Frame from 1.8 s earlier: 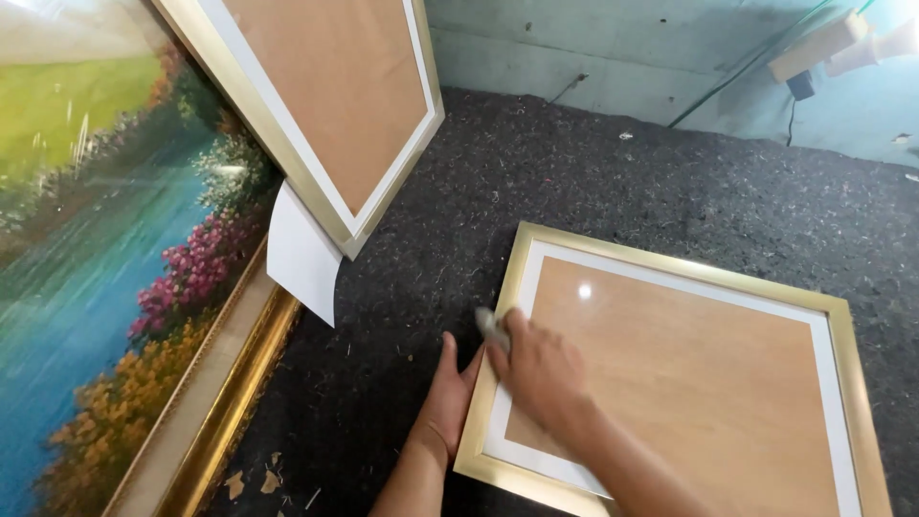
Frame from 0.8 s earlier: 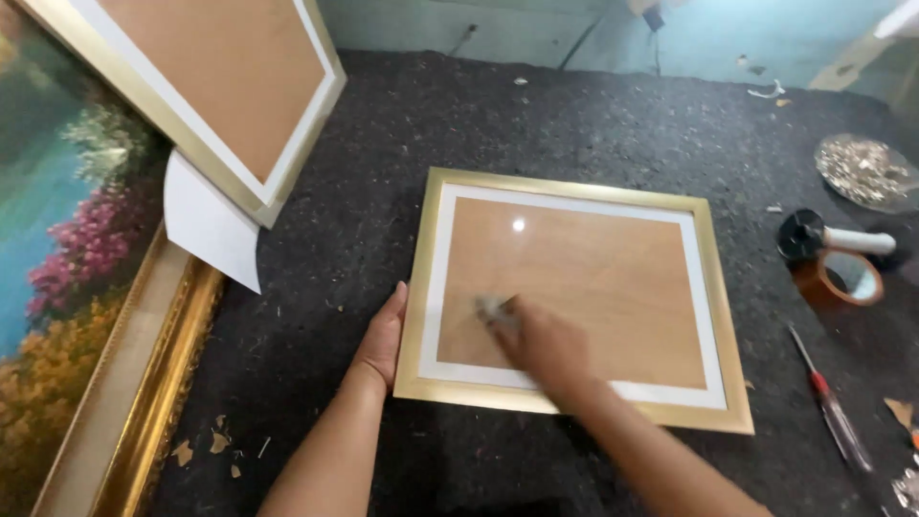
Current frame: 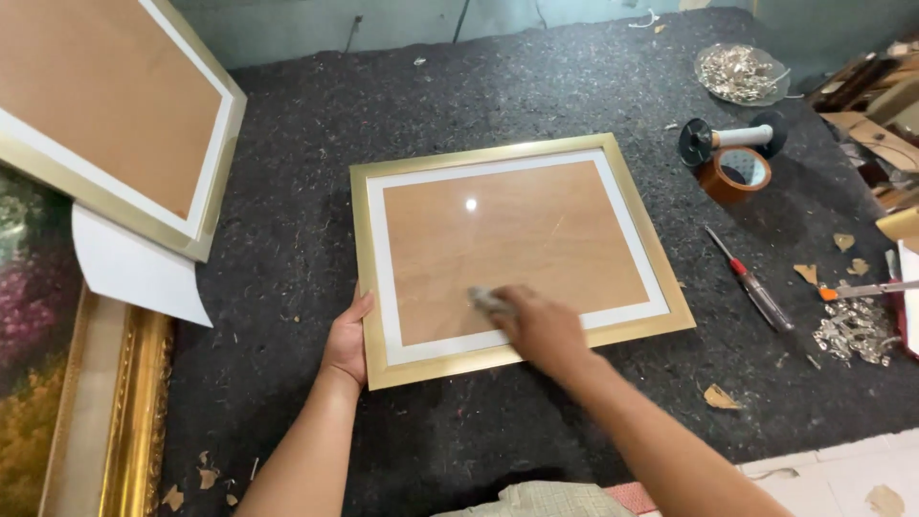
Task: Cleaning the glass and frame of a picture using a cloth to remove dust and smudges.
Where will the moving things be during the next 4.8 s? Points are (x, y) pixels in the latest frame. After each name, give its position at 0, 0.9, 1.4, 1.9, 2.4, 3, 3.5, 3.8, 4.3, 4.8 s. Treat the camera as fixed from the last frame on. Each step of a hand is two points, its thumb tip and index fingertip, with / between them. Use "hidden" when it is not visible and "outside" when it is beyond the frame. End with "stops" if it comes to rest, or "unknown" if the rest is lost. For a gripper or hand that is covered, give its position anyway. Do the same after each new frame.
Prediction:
small grey cleaning cloth: (487, 300) (652, 315) (560, 318) (394, 331) (604, 207) (562, 196) (400, 274) (574, 147) (377, 163) (587, 137)
left hand: (376, 292)/(379, 268) (378, 291)/(380, 266) (378, 289)/(387, 271) (368, 290)/(394, 282) (365, 282)/(398, 277) (381, 287)/(383, 272) (373, 285)/(386, 272) (375, 287)/(387, 270) (371, 287)/(380, 268) (373, 285)/(382, 263)
right hand: (499, 321)/(495, 295) (647, 330)/(655, 314) (562, 340)/(564, 316) (404, 350)/(408, 328) (595, 217)/(611, 209) (558, 204)/(564, 193) (407, 282)/(403, 273) (568, 143)/(578, 156) (377, 167)/(390, 163) (581, 144)/(598, 145)

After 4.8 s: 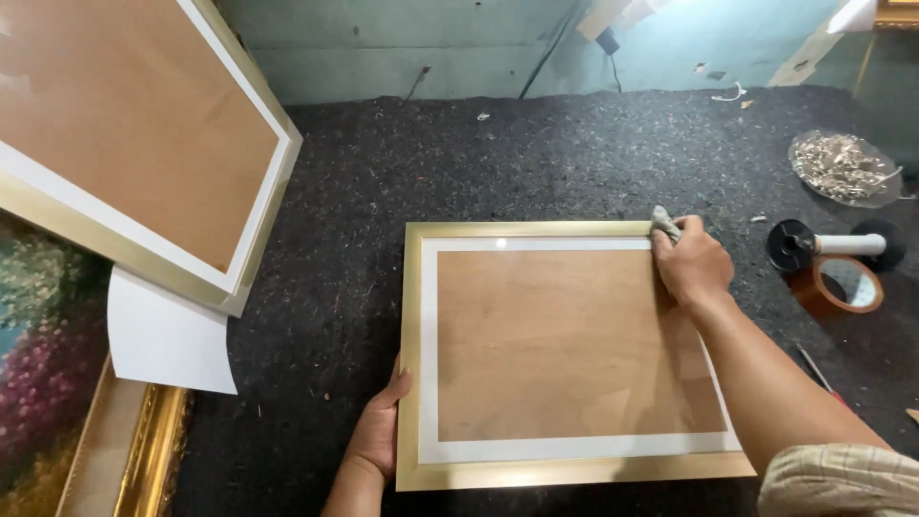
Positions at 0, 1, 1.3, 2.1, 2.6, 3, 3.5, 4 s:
small grey cleaning cloth: (665, 223) (512, 296) (473, 361) (480, 408) (542, 390) (557, 423) (515, 452) (417, 375)
gold picture frame with white mat: (572, 342) (565, 342) (567, 343) (560, 345) (552, 348) (549, 352) (555, 356) (561, 345)
right hand: (658, 231)/(676, 231) (506, 296)/(517, 297) (474, 383)/(478, 355) (484, 431)/(486, 399) (540, 411)/(547, 385) (560, 456)/(571, 418) (516, 474)/(514, 455) (407, 411)/(417, 376)

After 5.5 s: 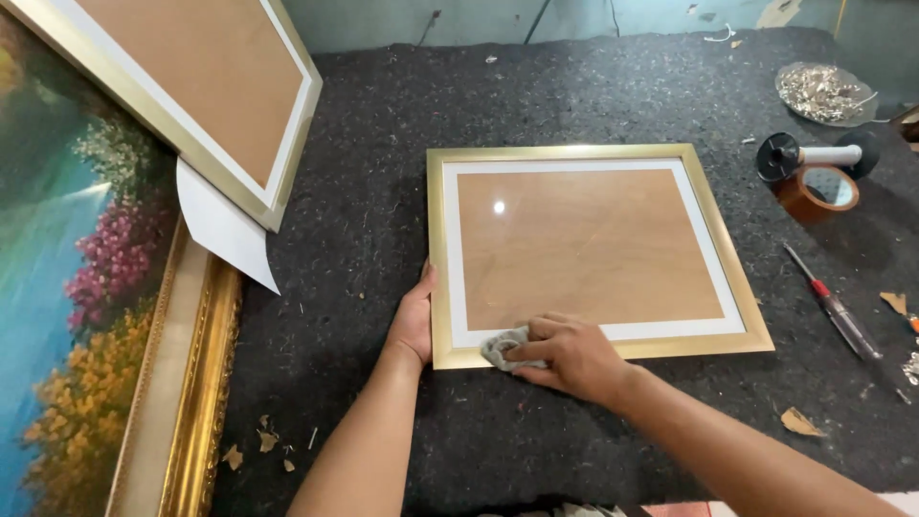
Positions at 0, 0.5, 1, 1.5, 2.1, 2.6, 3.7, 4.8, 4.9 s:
small grey cleaning cloth: (507, 349) (586, 304) (565, 311) (577, 262) (443, 314) (458, 277) (420, 240) (527, 241) (601, 197)
gold picture frame with white mat: (583, 247) (564, 252) (566, 252) (576, 244) (579, 249) (581, 247) (588, 232) (580, 242) (571, 251)
left hand: (435, 265)/(450, 252) (422, 259)/(468, 270) (406, 256)/(451, 253) (395, 262)/(447, 250) (392, 262)/(444, 250) (382, 264)/(445, 246) (385, 264)/(454, 254) (390, 250)/(449, 238) (383, 258)/(440, 250)
right hand: (514, 371)/(507, 357) (583, 325)/(587, 311) (560, 328)/(566, 320) (575, 283)/(581, 263) (450, 331)/(443, 317) (459, 304)/(452, 285) (422, 255)/(413, 241) (545, 242)/(534, 228) (605, 212)/(601, 199)

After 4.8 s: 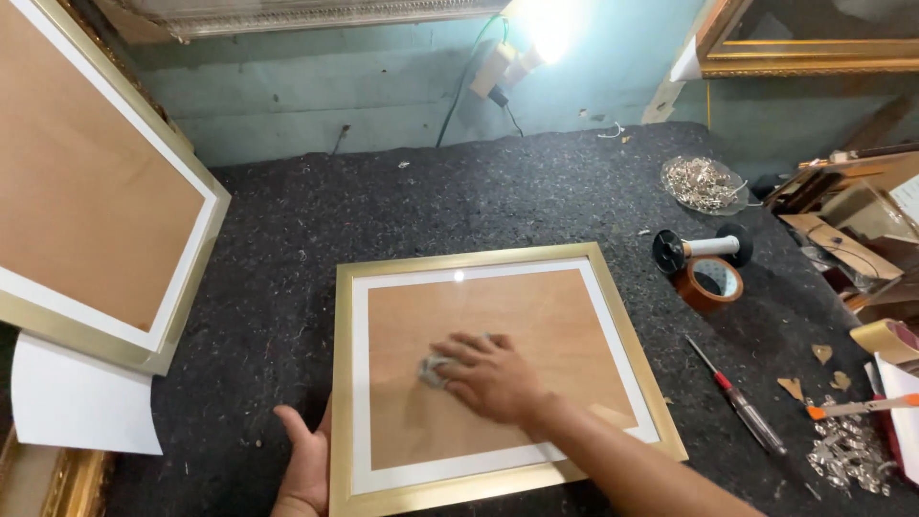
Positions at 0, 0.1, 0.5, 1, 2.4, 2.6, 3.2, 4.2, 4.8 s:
small grey cleaning cloth: (435, 371) (508, 314) (406, 376) (651, 406) (359, 426) (547, 299) (341, 335) (432, 314) (607, 368)
gold picture frame with white mat: (488, 368) (486, 369) (489, 370) (472, 381) (484, 378) (484, 369) (500, 356) (494, 363) (468, 385)
left hand: (280, 406)/(350, 378) (277, 409)/(349, 380) (273, 413)/(350, 380) (272, 418)/(347, 383) (289, 411)/(345, 383) (333, 410)/(361, 393) (336, 400)/(368, 389) (339, 407)/(364, 387) (303, 403)/(345, 380)
right hand: (452, 372)/(443, 354) (512, 331)/(508, 315) (412, 385)/(419, 378) (632, 405)/(661, 400) (368, 436)/(383, 421) (540, 310)/(556, 307) (340, 341)/(356, 332) (432, 313)/(445, 321) (592, 373)/(614, 369)

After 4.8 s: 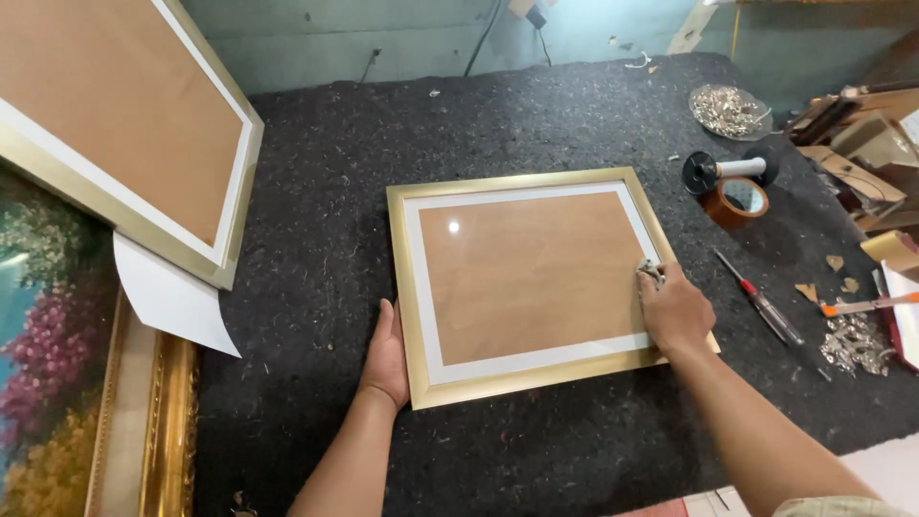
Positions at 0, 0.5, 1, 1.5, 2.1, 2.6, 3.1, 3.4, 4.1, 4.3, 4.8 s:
small grey cleaning cloth: (650, 271) (440, 358) (537, 329) (667, 324) (538, 329) (450, 348) (616, 256) (391, 401) (399, 364) (493, 274) (562, 339)
left hand: (390, 294)/(419, 279) (389, 295)/(416, 284) (401, 294)/(431, 288) (396, 301)/(434, 296) (402, 301)/(441, 298) (404, 301)/(436, 296) (396, 298)/(427, 287) (378, 301)/(412, 290) (368, 303)/(413, 292) (366, 305)/(414, 291) (371, 308)/(422, 301)
right hand: (638, 275)/(656, 273) (447, 370)/(455, 351) (529, 338)/(546, 330) (658, 325)/(675, 329) (547, 340)/(552, 329) (467, 356)/(473, 341) (605, 265)/(618, 263) (408, 398)/(412, 378) (408, 374)/(409, 354) (484, 291)/(492, 278) (563, 355)/(574, 344)

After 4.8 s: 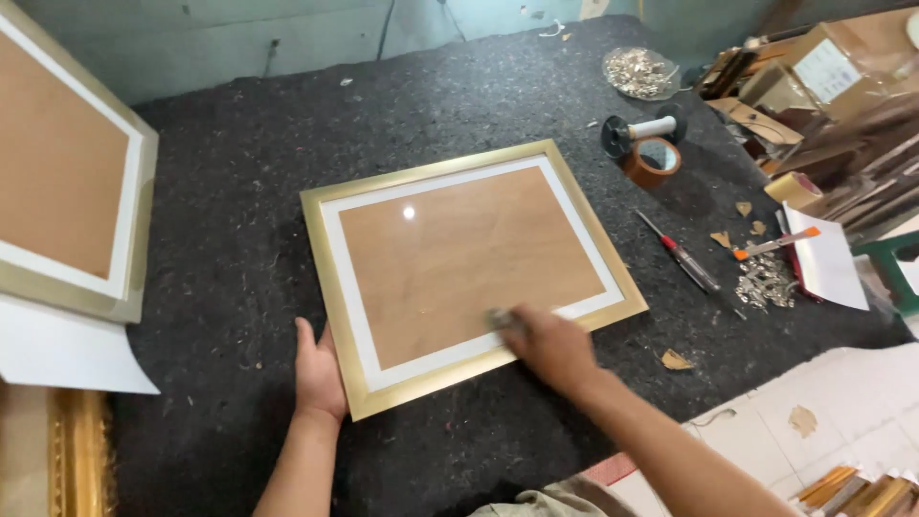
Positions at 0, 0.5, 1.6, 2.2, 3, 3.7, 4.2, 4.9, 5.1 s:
small grey cleaning cloth: (501, 319) (442, 343) (513, 227) (348, 310) (354, 263) (345, 189) (347, 334) (369, 331) (364, 367)
gold picture frame with white mat: (464, 267) (460, 266) (469, 263) (474, 255) (474, 250) (466, 241) (461, 251) (460, 259) (461, 263)
left hand: (299, 317)/(356, 301) (306, 313)/(354, 297) (321, 309)/(355, 292) (322, 311)/(350, 297) (322, 301)/(368, 302) (334, 307)/(363, 293) (297, 302)/(357, 290) (325, 306)/(358, 299) (332, 309)/(364, 305)
right hand: (503, 335)/(515, 322) (445, 346)/(465, 347) (503, 239)/(515, 228) (360, 315)/(362, 299) (363, 258)/(375, 255) (334, 187)/(362, 198) (342, 345)/(363, 336) (367, 341)/(385, 329) (370, 380)/(381, 362)

